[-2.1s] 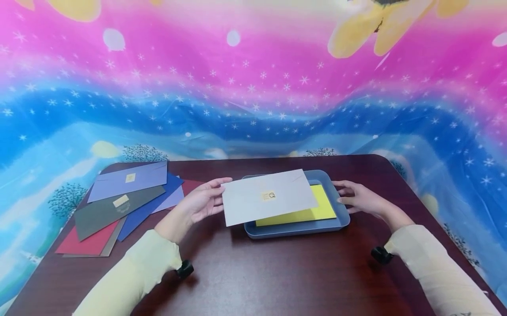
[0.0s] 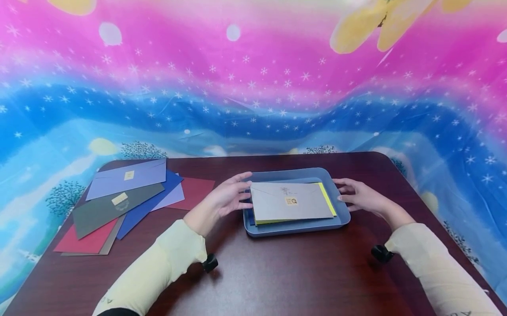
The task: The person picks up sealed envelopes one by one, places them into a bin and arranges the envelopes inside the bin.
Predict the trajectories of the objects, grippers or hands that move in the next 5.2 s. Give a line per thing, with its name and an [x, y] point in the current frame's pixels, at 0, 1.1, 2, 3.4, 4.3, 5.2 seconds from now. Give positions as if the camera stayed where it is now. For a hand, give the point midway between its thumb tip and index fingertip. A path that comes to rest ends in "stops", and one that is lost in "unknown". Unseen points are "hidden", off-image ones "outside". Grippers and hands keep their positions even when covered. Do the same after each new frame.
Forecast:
lavender envelope with gold seal: [128, 177] [128, 177] [128, 177] [138, 179] [139, 179] [156, 184]
dark green envelope: [117, 205] [117, 205] [117, 205] [118, 209] [118, 209] [128, 216]
red envelope with round gold emblems: [86, 240] [86, 240] [86, 240] [81, 239] [80, 240] [86, 224]
dark red envelope with heart seal: [195, 192] [195, 192] [195, 192] [205, 194] [212, 198] [212, 198]
dark blue envelope: [147, 206] [147, 206] [147, 206] [145, 214] [128, 223] hidden
pale lavender envelope: [171, 197] hidden hidden [170, 210] [180, 208] [177, 213]
gray-brown envelope: [109, 241] [109, 241] hidden [102, 244] [96, 248] [96, 248]
left hand: [254, 178] [232, 163] [198, 186] [224, 215] [186, 204] [194, 197]

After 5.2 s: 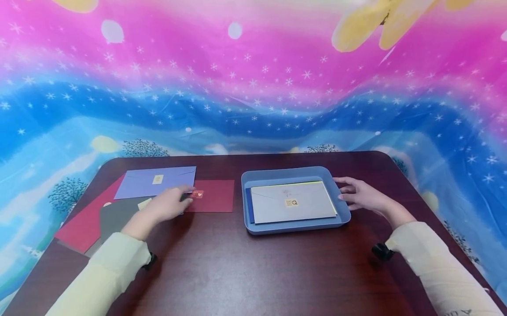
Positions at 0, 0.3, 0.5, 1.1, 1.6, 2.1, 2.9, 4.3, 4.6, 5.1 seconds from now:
lavender envelope with gold seal: [157, 182] [158, 182] [159, 182] [176, 195] [174, 196] [173, 197] [179, 194] [183, 185] [188, 176] [212, 174]
dark green envelope: [129, 213] [130, 213] [130, 212] [164, 228] [164, 229] [164, 229] [167, 228] stops

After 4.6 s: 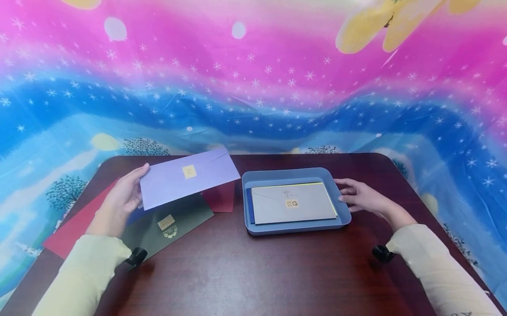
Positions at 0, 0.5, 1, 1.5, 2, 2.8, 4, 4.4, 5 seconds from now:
lavender envelope with gold seal: [189, 176] [213, 174] [238, 179] [264, 182] [285, 193] [289, 198] stops
left hand: [151, 167] [172, 167] [197, 170] [225, 171] [249, 173] [253, 175] [229, 163] [198, 176] [186, 212]

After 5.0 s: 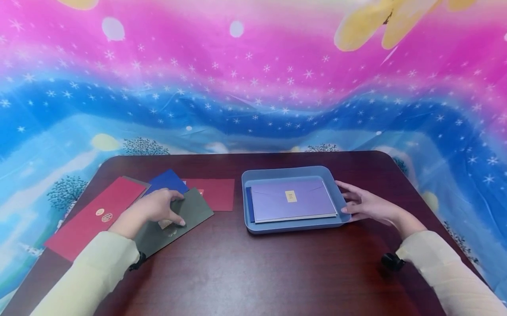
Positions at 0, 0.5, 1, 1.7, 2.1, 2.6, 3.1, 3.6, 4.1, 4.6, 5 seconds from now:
dark green envelope: [169, 226] [169, 229] [180, 226] [181, 230] [179, 225] [170, 211] [182, 194] [180, 175] [200, 169] [224, 171] [244, 170]
left hand: [186, 211] [191, 211] [202, 202] [212, 208] [206, 197] [178, 173] [159, 159] [144, 156] [163, 158] [185, 166] [205, 166]

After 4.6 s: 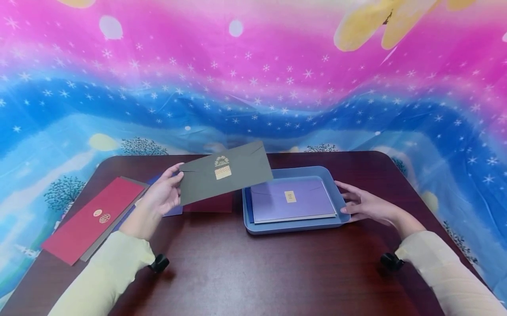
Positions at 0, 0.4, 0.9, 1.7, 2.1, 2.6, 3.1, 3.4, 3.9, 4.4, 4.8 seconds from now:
dark green envelope: [223, 171] [243, 170] [274, 178] [290, 197] [291, 201] stops
red envelope with round gold emblems: [97, 216] [97, 216] [97, 216] [97, 216] [97, 216] [97, 216] [97, 216] [97, 216] [97, 216] [124, 212] [139, 208]
dark red envelope with heart seal: [209, 205] [209, 205] [209, 205] [209, 205] [209, 205] [209, 205] [209, 205] [209, 205] [209, 205] [221, 195] [229, 198]
dark blue envelope: [138, 205] [138, 205] [138, 205] [138, 205] [138, 205] [138, 205] [138, 205] [138, 205] [151, 197] [178, 193] [198, 191]
pale lavender envelope: [174, 211] [174, 211] [174, 211] [174, 211] [174, 211] [174, 211] [174, 211] [174, 211] [178, 206] [116, 195] [123, 197]
gray-brown envelope: [105, 233] [105, 233] [105, 233] [105, 233] [105, 233] [105, 233] [105, 233] [105, 233] [105, 233] [149, 208] [174, 181]
left hand: [184, 166] [204, 166] [232, 167] [254, 177] [250, 178] [230, 164] [201, 156] [192, 178] [184, 206] [209, 207] [212, 208]

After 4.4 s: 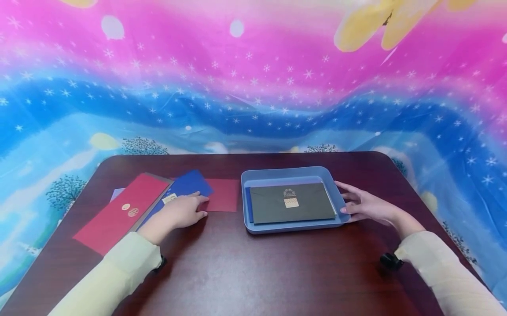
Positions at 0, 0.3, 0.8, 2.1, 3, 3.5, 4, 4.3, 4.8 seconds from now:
red envelope with round gold emblems: [125, 211] [140, 207] [149, 196] [174, 212] [180, 219] [181, 226] [180, 229] [183, 220] [176, 190]
dark blue envelope: [179, 192] [199, 191] [210, 189] stops
gray-brown envelope: [151, 207] [175, 180] [139, 219] stops
left hand: [210, 207] [213, 207] [163, 202] [168, 206] [202, 197] [199, 194] [188, 191] [178, 184] [147, 170]

